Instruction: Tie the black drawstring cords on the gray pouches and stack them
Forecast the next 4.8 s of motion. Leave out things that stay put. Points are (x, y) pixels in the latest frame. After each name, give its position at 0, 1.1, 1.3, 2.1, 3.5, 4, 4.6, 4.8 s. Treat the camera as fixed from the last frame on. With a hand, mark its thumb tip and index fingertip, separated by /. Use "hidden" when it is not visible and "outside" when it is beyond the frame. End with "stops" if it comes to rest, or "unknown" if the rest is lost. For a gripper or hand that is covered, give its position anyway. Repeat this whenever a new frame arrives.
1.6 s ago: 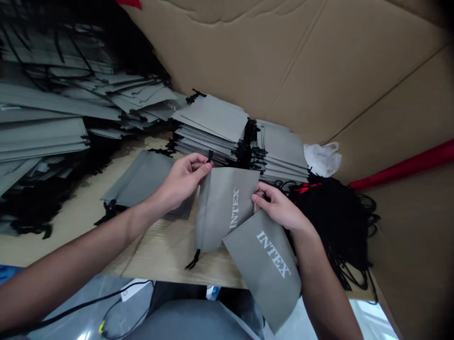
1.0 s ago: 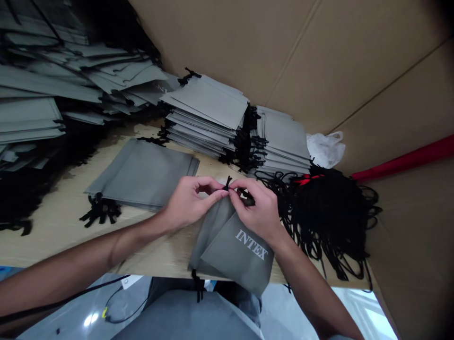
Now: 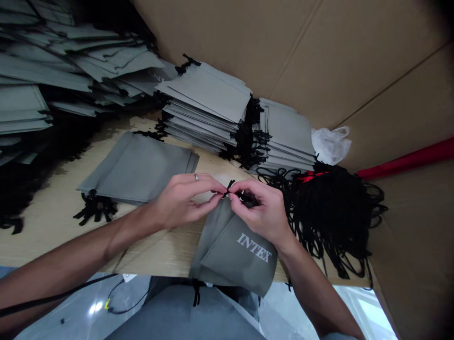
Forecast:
gray INTEX drawstring pouch: (243, 255) (241, 260) (240, 262) (238, 260) (237, 261) (234, 259) stops
left hand: (221, 196)/(227, 194) (218, 206)/(221, 205) (221, 204)/(220, 204) (218, 203)/(220, 205) (217, 202)/(221, 206) (219, 199)/(220, 200) stops
right hand: (233, 195)/(229, 193) (226, 204)/(224, 199) (226, 203)/(226, 199) (229, 203)/(224, 203) (229, 204)/(227, 202) (232, 200)/(229, 196) (230, 202)/(224, 202) (229, 203)/(221, 201)

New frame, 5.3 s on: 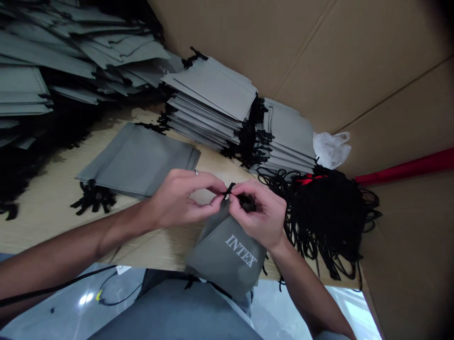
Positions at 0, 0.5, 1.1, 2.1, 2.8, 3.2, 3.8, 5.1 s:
gray INTEX drawstring pouch: (210, 234) (209, 236) (207, 238) (179, 242) (175, 239) (178, 240) (177, 248) (177, 244)
right hand: (234, 198)/(232, 195) (231, 200)/(222, 199) (232, 198)/(232, 196) (235, 192)/(235, 183) (234, 197)/(233, 187) (234, 197)/(236, 191) (226, 205)/(224, 195) (234, 195)/(235, 193)

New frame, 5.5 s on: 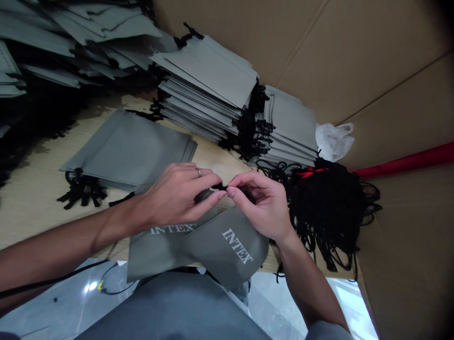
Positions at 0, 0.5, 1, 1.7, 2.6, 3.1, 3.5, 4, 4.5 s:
gray INTEX drawstring pouch: (165, 236) (163, 237) (170, 243) (173, 243) (165, 243) (170, 243) (172, 248) (169, 247) (175, 247)
gray INTEX drawstring pouch: (228, 248) (227, 254) (231, 253) (228, 264) (232, 255) (233, 255) (228, 250) (227, 250) (234, 281)
left hand: (221, 194)/(217, 190) (218, 191)/(211, 195) (220, 192)/(212, 202) (220, 195)/(211, 208) (220, 197)/(211, 199) (219, 190)/(211, 200) (219, 191)/(220, 192) (220, 193)/(223, 196) (219, 200)/(217, 216)
right hand: (228, 191)/(228, 188) (226, 192)/(229, 190) (220, 201)/(222, 185) (223, 202)/(227, 194) (223, 194)/(223, 202) (223, 202)/(227, 182) (221, 198)/(223, 191) (223, 198)/(219, 198) (225, 204)/(231, 196)

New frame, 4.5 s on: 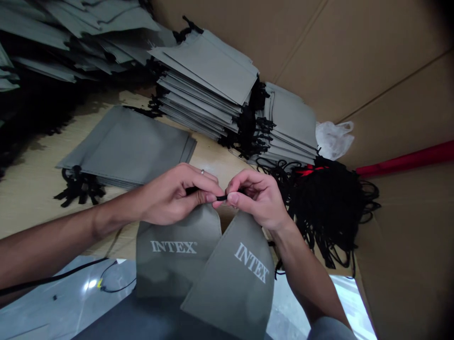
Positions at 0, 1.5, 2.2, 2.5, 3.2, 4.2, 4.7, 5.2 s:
gray INTEX drawstring pouch: (175, 246) (172, 235) (175, 235) (175, 235) (173, 234) (164, 251) (165, 244) (170, 248)
gray INTEX drawstring pouch: (234, 279) (231, 239) (237, 241) (238, 241) (233, 244) (227, 250) (231, 260) (233, 278)
left hand: (220, 198)/(217, 214) (221, 178)/(222, 173) (224, 186)/(226, 183) (222, 188)/(227, 186) (222, 188)/(228, 187) (215, 198)/(215, 197) (212, 195)/(215, 208) (217, 198)/(213, 213)
right hand: (226, 202)/(231, 194) (227, 187)/(242, 179) (225, 198)/(235, 183) (225, 198)/(234, 187) (224, 201)/(236, 187) (219, 200)/(220, 195) (222, 198)/(225, 193) (226, 193)/(228, 191)

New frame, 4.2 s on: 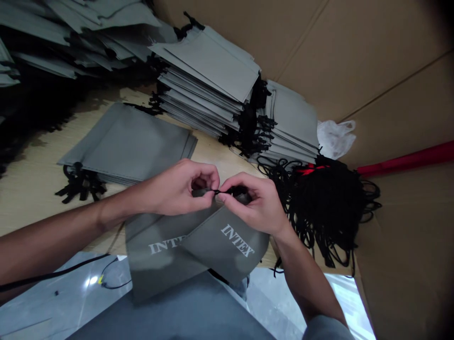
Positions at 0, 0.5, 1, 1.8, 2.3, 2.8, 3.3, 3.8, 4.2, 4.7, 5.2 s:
gray INTEX drawstring pouch: (165, 247) (165, 240) (170, 244) (210, 172) (198, 207) (178, 236) (182, 235) (179, 242) (176, 249) (171, 252) (180, 249)
gray INTEX drawstring pouch: (227, 246) (231, 256) (232, 274) (243, 243) (247, 266) (234, 239) (232, 238) (233, 238) (233, 241) (230, 245) (227, 243)
left hand: (215, 196)/(215, 195) (212, 193)/(216, 205) (218, 195)/(214, 210) (185, 115)/(174, 118) (205, 137)/(205, 153) (222, 178)/(222, 178) (226, 177)/(222, 172) (218, 181)/(223, 180) (216, 184)/(219, 187) (212, 194)/(214, 194) (214, 190)/(215, 194)
right hand: (220, 197)/(220, 192) (222, 196)/(226, 191) (226, 190)/(228, 188) (239, 200)/(221, 193) (224, 188)/(221, 192) (227, 181)/(230, 166) (230, 178)/(233, 176) (230, 184)/(225, 178) (226, 189)/(222, 183) (222, 194)/(219, 189) (225, 189)/(222, 184)

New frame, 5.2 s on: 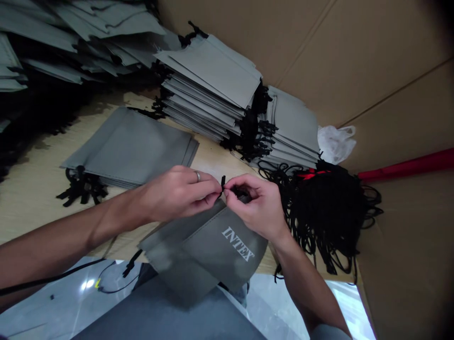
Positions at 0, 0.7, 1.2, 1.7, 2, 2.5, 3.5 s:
gray INTEX drawstring pouch: (181, 255) (181, 247) (182, 247) (181, 242) (183, 246) (167, 248) (156, 244)
gray INTEX drawstring pouch: (228, 249) (226, 249) (229, 248) (225, 250) (226, 247) (234, 257) (236, 257)
left hand: (215, 195)/(216, 198) (216, 190)/(220, 190) (214, 195)/(220, 199) (218, 193)/(220, 190) (224, 191)/(229, 181) (226, 193)/(221, 197) (221, 200)/(207, 210)
right hand: (226, 193)/(224, 189) (229, 191)/(227, 186) (230, 192)/(224, 192) (228, 192)/(230, 187) (231, 188)/(234, 184) (241, 190)/(247, 179) (222, 204)/(224, 193)

